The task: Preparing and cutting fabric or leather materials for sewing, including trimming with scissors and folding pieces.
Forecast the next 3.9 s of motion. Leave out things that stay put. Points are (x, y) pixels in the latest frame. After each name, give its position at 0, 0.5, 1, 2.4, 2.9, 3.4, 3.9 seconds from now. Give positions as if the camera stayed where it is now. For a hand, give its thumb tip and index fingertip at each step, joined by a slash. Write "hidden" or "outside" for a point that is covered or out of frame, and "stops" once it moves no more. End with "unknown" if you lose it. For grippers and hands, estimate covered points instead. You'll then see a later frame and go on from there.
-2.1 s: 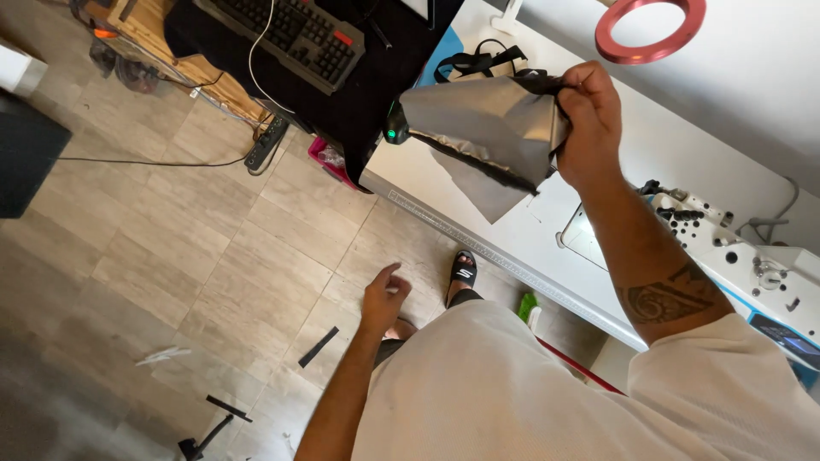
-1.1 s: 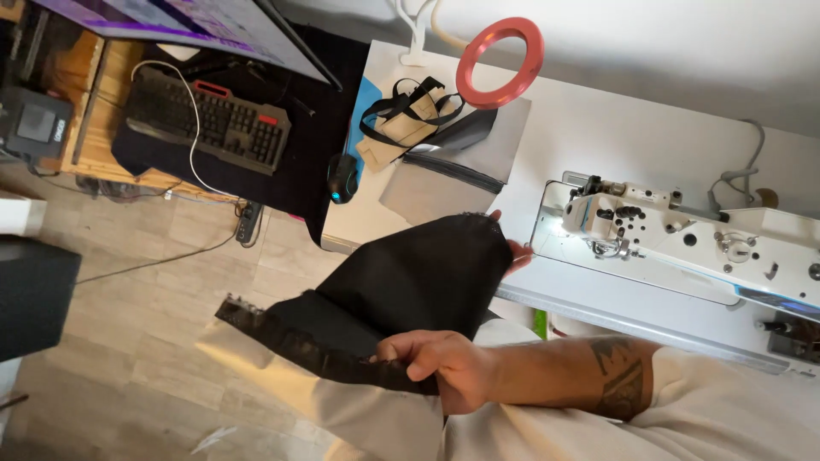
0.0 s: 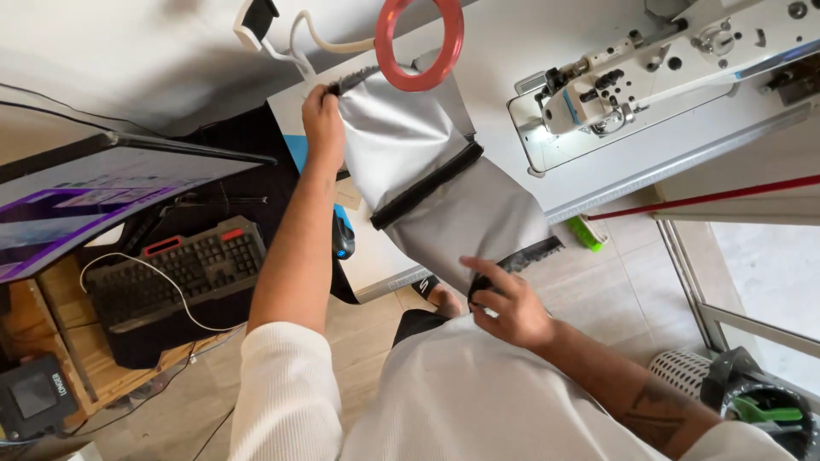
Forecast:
silver fabric panel with black zipper: (433, 186) (398, 176) (398, 175) (400, 172) (403, 175) (414, 175) (412, 181)
left hand: (330, 103)/(338, 101) (347, 150)/(332, 118) (429, 278)/(420, 270) (403, 258)/(406, 252) (414, 257)/(408, 253) (416, 252)/(416, 259) (426, 240)/(425, 256)
right hand: (469, 300)/(474, 297) (443, 296)/(437, 289) (486, 230)/(484, 219) (465, 222)/(472, 222) (466, 228)/(469, 223) (462, 212)/(460, 214) (496, 182)/(499, 171)

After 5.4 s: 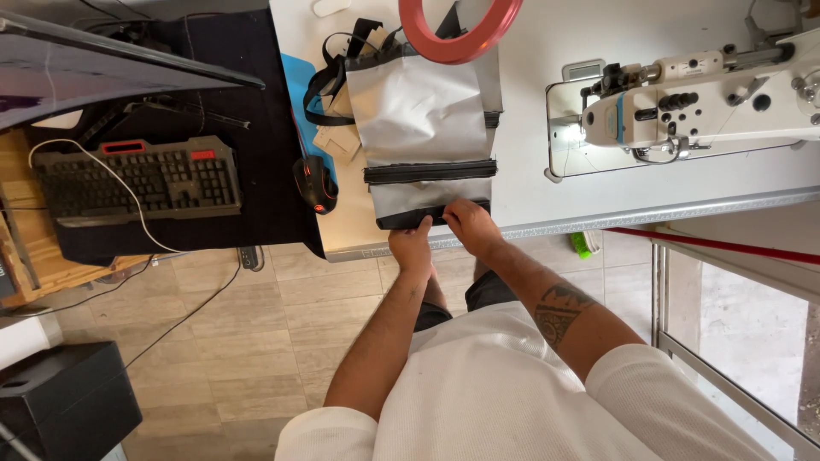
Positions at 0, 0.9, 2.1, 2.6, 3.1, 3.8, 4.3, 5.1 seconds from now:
silver fabric panel with black zipper: (427, 151) (430, 152) (424, 237) (425, 177) (415, 176) (416, 170) (418, 167) (420, 175)
left hand: (431, 218)/(421, 221) (438, 217)/(425, 212) (412, 226)/(411, 221) (417, 162)/(422, 150) (396, 249)/(395, 245) (389, 235)/(387, 232) (381, 228)/(385, 225) (382, 230)/(385, 230)
right hand: (443, 214)/(446, 213) (449, 216)/(449, 214) (466, 253)/(468, 250) (476, 236)/(478, 223) (471, 245)/(472, 246) (466, 227)/(466, 231) (465, 218)/(469, 222) (469, 224)/(468, 224)

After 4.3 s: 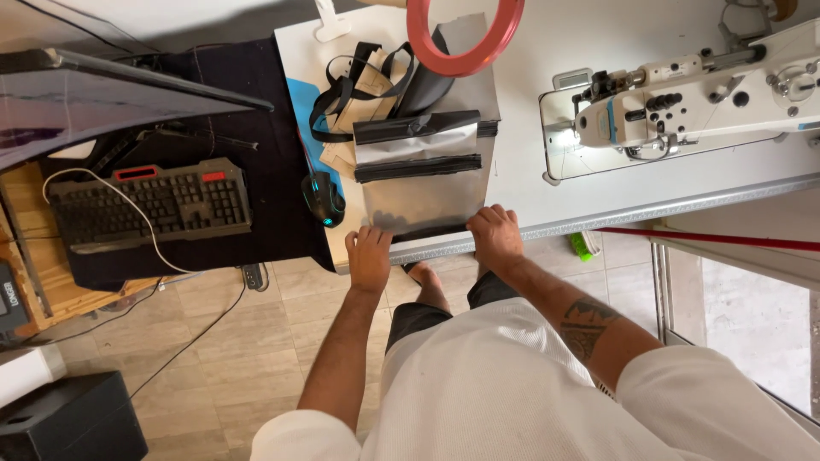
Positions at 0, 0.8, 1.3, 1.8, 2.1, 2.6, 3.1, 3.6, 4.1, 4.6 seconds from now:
left hand: (387, 237)/(391, 234) (388, 239)/(391, 240) (407, 248)/(394, 255) (419, 234)/(411, 240) (426, 233)/(407, 234) (426, 234)/(404, 235) (427, 234)/(405, 234) (432, 229)/(409, 229) (429, 231)/(414, 232) (434, 229)/(420, 230)
right hand: (468, 224)/(473, 226) (473, 228)/(472, 229) (457, 216)/(464, 219) (458, 216)/(464, 221) (457, 218)/(465, 221) (496, 180)/(501, 179) (454, 221)/(455, 221) (445, 227)/(448, 224) (451, 228)/(451, 225) (453, 224)/(452, 224)

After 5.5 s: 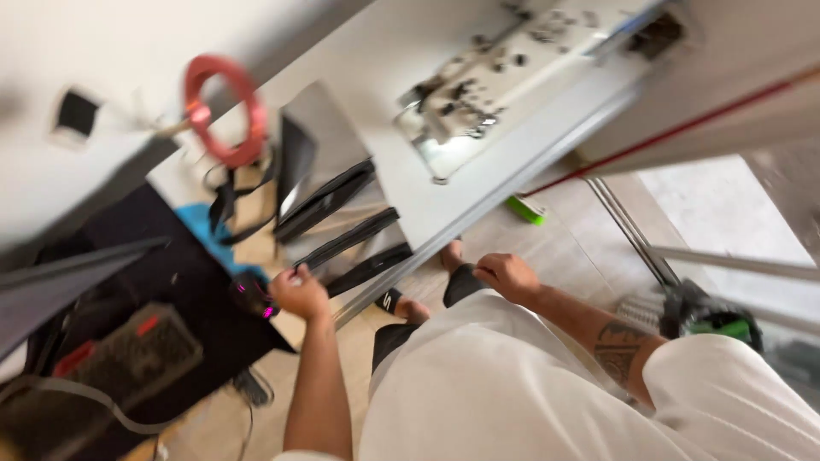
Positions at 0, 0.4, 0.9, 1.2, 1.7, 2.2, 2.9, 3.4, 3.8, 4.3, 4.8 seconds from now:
silver fabric panel with black zipper: (343, 237) (366, 242) (551, 180) (628, 127) (654, 112) (636, 169) (615, 170) (633, 122) (624, 128) (574, 164) (574, 163)
small metal zipper slider: hidden hidden hidden hidden hidden hidden hidden hidden (657, 149) (610, 180) (604, 196)
left hand: (304, 265)/(296, 271) (356, 285)/(361, 279) (589, 212)/(593, 229) (672, 154)/(671, 160) (682, 139)/(668, 137) (685, 212)/(680, 210) (653, 205)/(651, 204) (635, 151)/(634, 147) (624, 155)/(625, 161) (591, 178)/(596, 188) (596, 191)/(597, 196)
right hand: (476, 272)/(478, 270) (506, 295)/(506, 297) (601, 224)/(590, 221) (688, 162)/(659, 170) (703, 139)/(675, 138) (666, 44)/(665, 35) (670, 15)/(671, 20) (696, 46)/(700, 40) (659, 154)/(658, 147) (611, 185)/(612, 177) (615, 186)/(602, 175)

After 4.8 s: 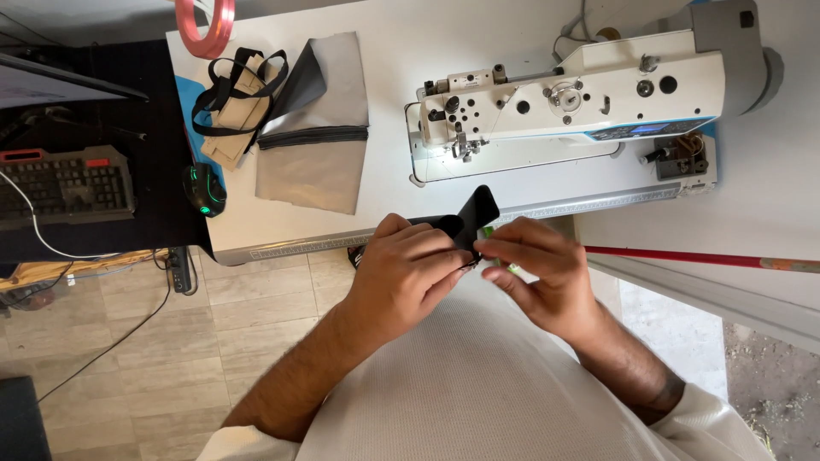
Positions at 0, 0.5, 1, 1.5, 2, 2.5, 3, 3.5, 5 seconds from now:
silver fabric panel with black zipper: (461, 224) (473, 227) (473, 235) (463, 234) (462, 234) (465, 237) (469, 242) (465, 239) (446, 230)
small metal zipper slider: (469, 266) (477, 269) (472, 276) (467, 280) (468, 286) (470, 287) (469, 285) (467, 290) (459, 275)
left hand: (464, 258)/(466, 264) (472, 267)/(473, 267) (471, 277)/(462, 279) (468, 286)/(458, 285) (469, 291)/(461, 289) (473, 294)/(460, 291) (470, 289)/(456, 288) (467, 294)/(452, 292) (453, 273)/(451, 262)
right hand: (482, 263)/(480, 248) (491, 262)/(491, 259) (486, 271)/(491, 261) (471, 280)/(470, 268) (466, 278)/(464, 279) (472, 281)/(468, 283) (474, 277)/(468, 266) (470, 281)/(465, 278) (463, 275)/(462, 264)

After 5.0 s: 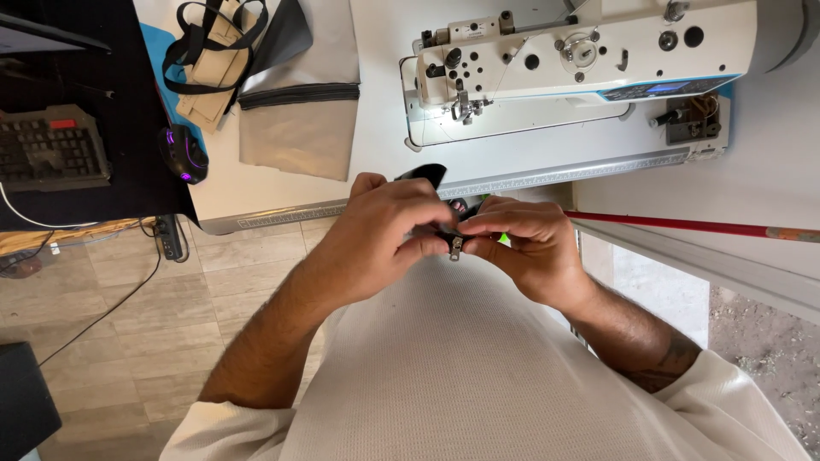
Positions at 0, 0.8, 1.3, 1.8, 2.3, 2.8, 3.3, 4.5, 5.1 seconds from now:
silver fabric panel with black zipper: (442, 199) (472, 211) (440, 210) (386, 270) (316, 286) (266, 424) outside outside outside
small metal zipper slider: (456, 247) (456, 242) hidden hidden hidden (269, 419) outside outside outside
left hand: (450, 246)/(447, 233) (470, 255)/(471, 214) (415, 259)/(418, 218) (405, 240)/(426, 208) (294, 284)/(293, 258) outside outside outside outside
right hand: (460, 248)/(460, 236) (463, 247)/(454, 241) (475, 238)/(465, 242) (381, 267)/(360, 271) (329, 209)/(314, 203) (278, 379)/(271, 374) outside outside outside

